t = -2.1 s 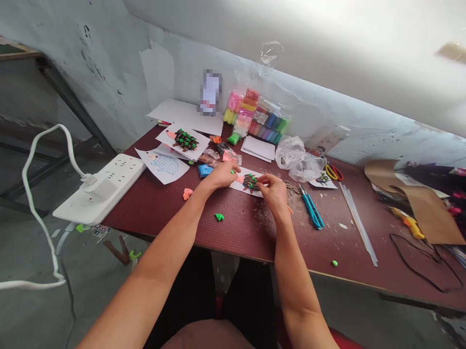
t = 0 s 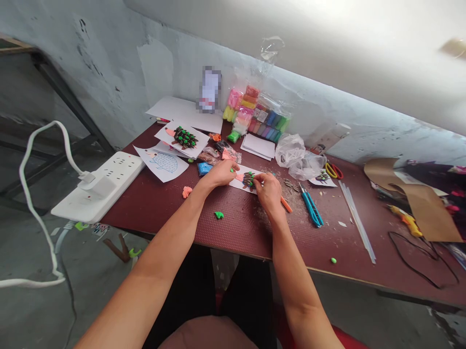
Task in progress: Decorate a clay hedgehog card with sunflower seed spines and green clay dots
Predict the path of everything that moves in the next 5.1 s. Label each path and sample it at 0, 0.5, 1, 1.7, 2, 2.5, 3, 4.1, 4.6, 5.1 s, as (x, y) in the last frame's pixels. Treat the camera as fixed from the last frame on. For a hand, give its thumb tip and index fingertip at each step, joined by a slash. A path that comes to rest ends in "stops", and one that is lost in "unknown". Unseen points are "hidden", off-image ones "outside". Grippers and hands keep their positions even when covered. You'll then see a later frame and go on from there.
green clay lump in clear wrapper: (232, 170) (232, 167) (234, 163) (237, 168) (238, 166) (227, 156) (233, 162) (232, 167) stops
left hand: (233, 174)/(239, 171) (236, 172)/(241, 168) (242, 171)/(247, 164) (256, 173)/(252, 175) (256, 173)/(250, 174) (239, 161)/(245, 157) (253, 166)/(245, 171) (229, 170)/(233, 170) stops
right hand: (255, 180)/(251, 181) (259, 178)/(255, 179) (249, 174)/(248, 175) (248, 177)/(246, 179) (249, 173)/(250, 177) (275, 165)/(277, 166) (263, 168)/(264, 170) (268, 176)/(265, 175) stops

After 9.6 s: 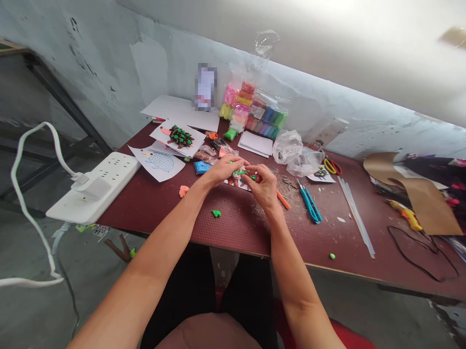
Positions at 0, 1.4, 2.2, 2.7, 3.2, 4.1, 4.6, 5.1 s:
green clay lump in clear wrapper: (237, 172) (229, 160) (227, 160) (230, 163) stops
left hand: (247, 160)/(250, 167) (240, 162)/(244, 163) (238, 162)/(241, 164) (229, 167)/(233, 171) stops
right hand: (241, 173)/(243, 171) (271, 160)/(270, 165) (260, 174)/(263, 175) (267, 177)/(262, 176) (264, 185)/(261, 183) stops

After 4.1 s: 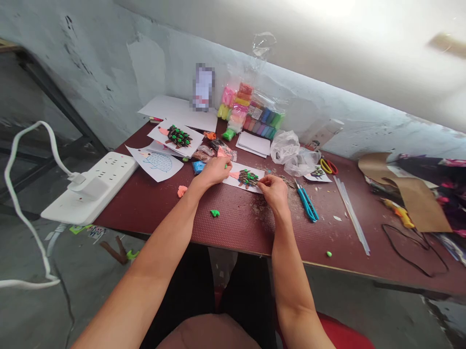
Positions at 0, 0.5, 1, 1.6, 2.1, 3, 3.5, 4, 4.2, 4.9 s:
white card with clay hedgehog: (245, 178) (246, 178) (246, 178) (251, 161) (251, 161) (251, 161) (251, 161) (251, 161) (251, 161) (248, 170)
green clay lump in clear wrapper: (226, 165) (227, 165) (227, 164) (225, 158) (235, 168) (238, 166) (240, 173) (239, 176) (227, 164) (219, 185)
left hand: (227, 168)/(231, 172) (227, 168)/(231, 171) (227, 167)/(231, 171) (238, 157)/(243, 157) (247, 173)/(255, 160) (250, 166)/(247, 167) (251, 180)/(252, 176) (250, 182)/(248, 178) (236, 163)/(233, 160) (234, 168)/(235, 176)
right hand: (259, 184)/(257, 184) (261, 185)/(258, 185) (262, 185)/(259, 183) (271, 168)/(267, 180) (244, 166)/(243, 176) (247, 168)/(247, 175) (243, 176)/(249, 182) (248, 175)/(250, 185) (260, 175)/(261, 183) (266, 173)/(263, 175)

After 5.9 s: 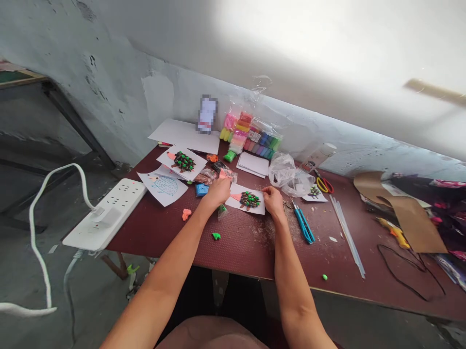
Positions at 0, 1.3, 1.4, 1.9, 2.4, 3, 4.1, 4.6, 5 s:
white card with clay hedgehog: (246, 199) (248, 187) (246, 183) (236, 175) (242, 196) stops
small clear bag of dark clay: (217, 166) (217, 166) (217, 166) (217, 166) (217, 166) (214, 165) (215, 166) (223, 171) (227, 175)
left hand: (225, 188)/(229, 190) (233, 169)/(232, 173) (227, 161)/(233, 171) (218, 163)/(227, 164) (224, 177)/(231, 178) (217, 163)/(222, 163) (209, 161)/(210, 158) (226, 168)/(223, 169) (234, 178)/(228, 175)
right hand: (265, 194)/(259, 192) (263, 183)/(261, 182) (261, 180)/(261, 178) (252, 173)/(253, 176) (257, 189)/(252, 189) (227, 196)/(227, 197) (222, 172)/(226, 179) (231, 174)/(234, 179) (236, 177)/(236, 184)

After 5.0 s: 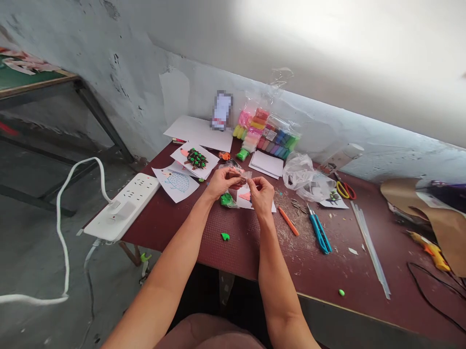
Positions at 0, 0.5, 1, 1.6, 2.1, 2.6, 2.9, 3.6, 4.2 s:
small clear bag of dark clay: (240, 175) (239, 175) (240, 177) (238, 176) (238, 176) (239, 177) (239, 177) (238, 177) (229, 172)
left hand: (246, 178)/(240, 175) (241, 178)/(237, 173) (244, 178)/(238, 172) (243, 177)/(236, 172) (247, 178)/(237, 175) (248, 179)/(240, 176) (247, 180)/(240, 174) (245, 182)/(236, 176) (233, 167)/(232, 172)
right hand: (248, 177)/(248, 185) (246, 178)/(244, 184) (247, 176)/(247, 187) (241, 181)/(245, 183) (242, 182)/(240, 179) (242, 184)/(240, 187) (241, 183)/(239, 183) (243, 183)/(242, 186) (248, 179)/(247, 184)

